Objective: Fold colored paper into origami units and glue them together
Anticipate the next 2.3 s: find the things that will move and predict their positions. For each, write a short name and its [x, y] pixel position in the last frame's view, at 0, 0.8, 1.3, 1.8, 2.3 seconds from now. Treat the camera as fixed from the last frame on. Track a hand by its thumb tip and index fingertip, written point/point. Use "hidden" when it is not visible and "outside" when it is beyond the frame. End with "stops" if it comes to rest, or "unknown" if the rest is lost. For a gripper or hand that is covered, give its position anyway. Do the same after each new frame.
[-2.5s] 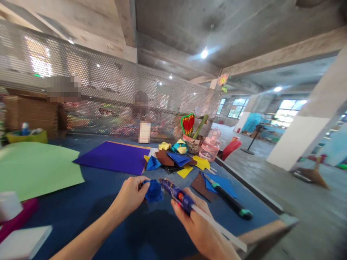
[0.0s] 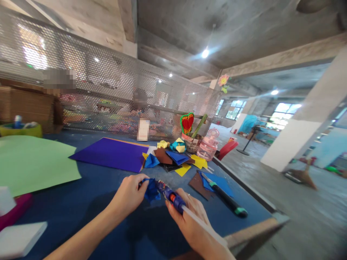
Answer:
blue folded paper origami piece: [151, 190] [152, 189] [152, 189] [147, 181] [146, 181]
blue hot glue gun: [173, 198] [209, 179] [209, 182] stops
left hand: [148, 180]/[152, 184] [147, 179]/[150, 180] [147, 180]/[150, 180] [144, 175]/[146, 179] [144, 174]/[146, 176]
right hand: [170, 201]/[172, 202] [204, 181]/[205, 188] [212, 196]/[218, 192] [157, 172]/[153, 170] [152, 174]/[147, 170]

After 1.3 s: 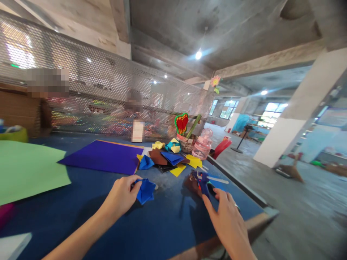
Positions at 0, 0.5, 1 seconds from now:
blue folded paper origami piece: [146, 191] [141, 183] [140, 183]
right hand: [206, 194]/[211, 190] [151, 173]/[147, 171] [146, 175]/[141, 171]

